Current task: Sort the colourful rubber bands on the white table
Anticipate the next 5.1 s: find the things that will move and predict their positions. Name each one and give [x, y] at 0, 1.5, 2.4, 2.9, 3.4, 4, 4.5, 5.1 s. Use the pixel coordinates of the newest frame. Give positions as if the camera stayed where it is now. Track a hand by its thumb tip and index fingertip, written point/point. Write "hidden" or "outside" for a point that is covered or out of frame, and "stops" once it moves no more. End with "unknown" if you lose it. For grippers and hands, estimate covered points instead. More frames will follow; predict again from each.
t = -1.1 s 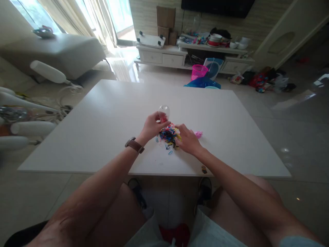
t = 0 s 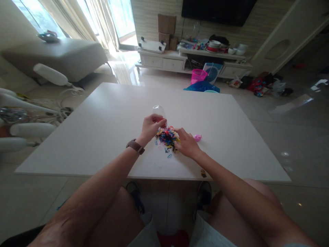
clear plastic bottle: [159, 114] [161, 115] [160, 115] [158, 114] [165, 118] [171, 124] [184, 126] [184, 126]
left hand: [168, 120]/[164, 120] [170, 121]/[165, 119] [169, 122]/[164, 117] [169, 122]/[164, 119] [171, 125]/[168, 124] [172, 131]/[169, 126] [173, 134]/[175, 117] [173, 135]/[176, 123]
right hand: [177, 142]/[173, 132] [177, 142]/[173, 132] [177, 140]/[174, 129] [177, 140]/[175, 129] [178, 139]/[176, 129] [175, 137]/[177, 125] [181, 126]/[188, 121] [181, 126]/[188, 122]

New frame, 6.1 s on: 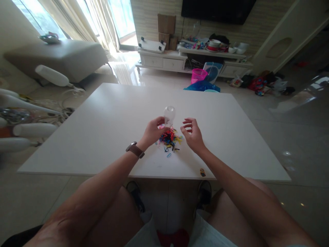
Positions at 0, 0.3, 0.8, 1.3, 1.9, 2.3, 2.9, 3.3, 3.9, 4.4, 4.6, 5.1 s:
clear plastic bottle: [169, 117] [176, 122] [195, 115] [195, 116] [195, 113] [212, 118] stops
pink bottle cap: [197, 137] [197, 137] [197, 137] [197, 137] [197, 137] [197, 137] [197, 137] [197, 137] [209, 134] [210, 138] stops
pile of colourful rubber bands: [169, 139] [170, 140] [171, 139] [170, 138] [168, 135] [167, 134] [168, 134] [167, 134] [168, 136] [162, 135] [157, 135] [149, 133]
left hand: [170, 128]/[169, 122] [174, 133]/[174, 126] [172, 154]/[177, 132] [175, 139]/[176, 137] [168, 136]/[169, 127] [167, 139]/[167, 125] [166, 138]/[167, 127] [166, 138]/[167, 128] [164, 135]/[167, 131] [160, 127]/[159, 123] [148, 120]/[149, 120] [139, 121]/[142, 124]
right hand: [180, 127]/[184, 120] [175, 131]/[179, 122] [189, 119]/[191, 120] [190, 119]/[191, 121] [194, 117]/[197, 114] [211, 117]/[218, 113] [208, 117]/[215, 110] [210, 114]/[217, 105] [209, 137]/[207, 135] [173, 153]/[176, 131] [163, 151]/[168, 130] [147, 138]/[150, 129]

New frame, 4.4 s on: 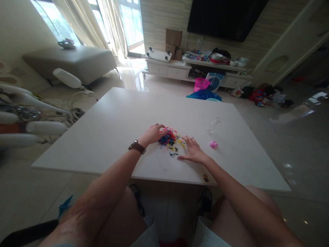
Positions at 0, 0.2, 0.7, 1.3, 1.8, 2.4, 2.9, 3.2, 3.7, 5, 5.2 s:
pile of colourful rubber bands: [169, 139] [163, 139] [156, 137] [144, 131] [133, 126] [133, 126] [133, 126] [130, 125] [126, 127] [121, 133] [120, 134]
left hand: [167, 132]/[166, 128] [157, 125]/[157, 125] [150, 125]/[152, 128] [128, 116]/[132, 117] [114, 112]/[119, 113] [119, 113]/[123, 114] [117, 112]/[121, 113] [118, 113]/[122, 114] [116, 113]/[120, 113] [101, 114]/[104, 114] [102, 114]/[104, 114]
right hand: [178, 157]/[181, 137] [168, 155]/[174, 135] [154, 141]/[157, 133] [132, 122]/[132, 119] [150, 114]/[152, 115] [149, 130]/[153, 125] [153, 122]/[155, 120] [141, 125]/[145, 121] [149, 120]/[150, 118] [120, 118]/[120, 119] [117, 121]/[118, 125]

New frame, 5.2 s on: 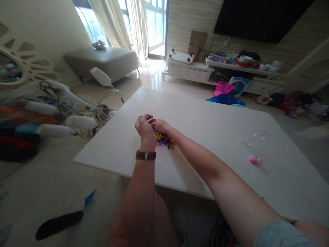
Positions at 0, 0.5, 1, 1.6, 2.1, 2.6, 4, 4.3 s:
clear plastic bottle: [258, 138] [258, 138] [258, 138] [258, 138] [258, 138] [258, 138] hidden [288, 144]
pile of colourful rubber bands: [163, 139] [160, 137] [153, 139] stops
left hand: [148, 116]/[148, 116] [138, 118]/[138, 117] [194, 130]/[195, 133] [212, 145]/[213, 146] [210, 142]/[211, 144] [175, 126]/[177, 126] [163, 125]/[161, 124] [161, 128]/[158, 127]
right hand: [150, 123]/[150, 127] [171, 127]/[168, 127] [167, 124]/[165, 123] [151, 122]/[148, 123] [168, 123]/[165, 124] [177, 131]/[174, 129] unknown

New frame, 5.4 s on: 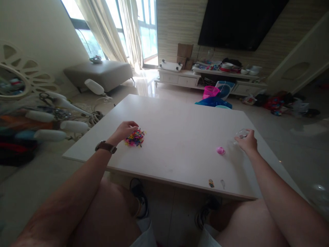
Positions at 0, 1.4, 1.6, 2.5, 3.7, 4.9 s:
left hand: [139, 128]/[138, 129] [144, 133]/[145, 131] [145, 133]/[146, 133] [170, 133]/[172, 133] [170, 137]/[174, 134] [142, 134]/[144, 133]
right hand: [235, 136]/[245, 130] [224, 155]/[226, 150] [215, 156]/[215, 150] [203, 155]/[203, 154] [183, 142]/[182, 138] [185, 146]/[181, 141]

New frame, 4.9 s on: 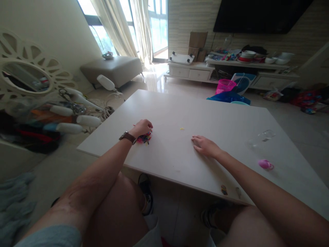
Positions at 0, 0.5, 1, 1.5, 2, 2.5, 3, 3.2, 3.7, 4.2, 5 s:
left hand: [149, 130]/[151, 129] [149, 129]/[151, 129] [168, 135]/[169, 134] [173, 138]/[175, 138] [153, 126]/[155, 124] [149, 133]/[151, 132] [150, 129]/[151, 129] [151, 128]/[152, 128] stops

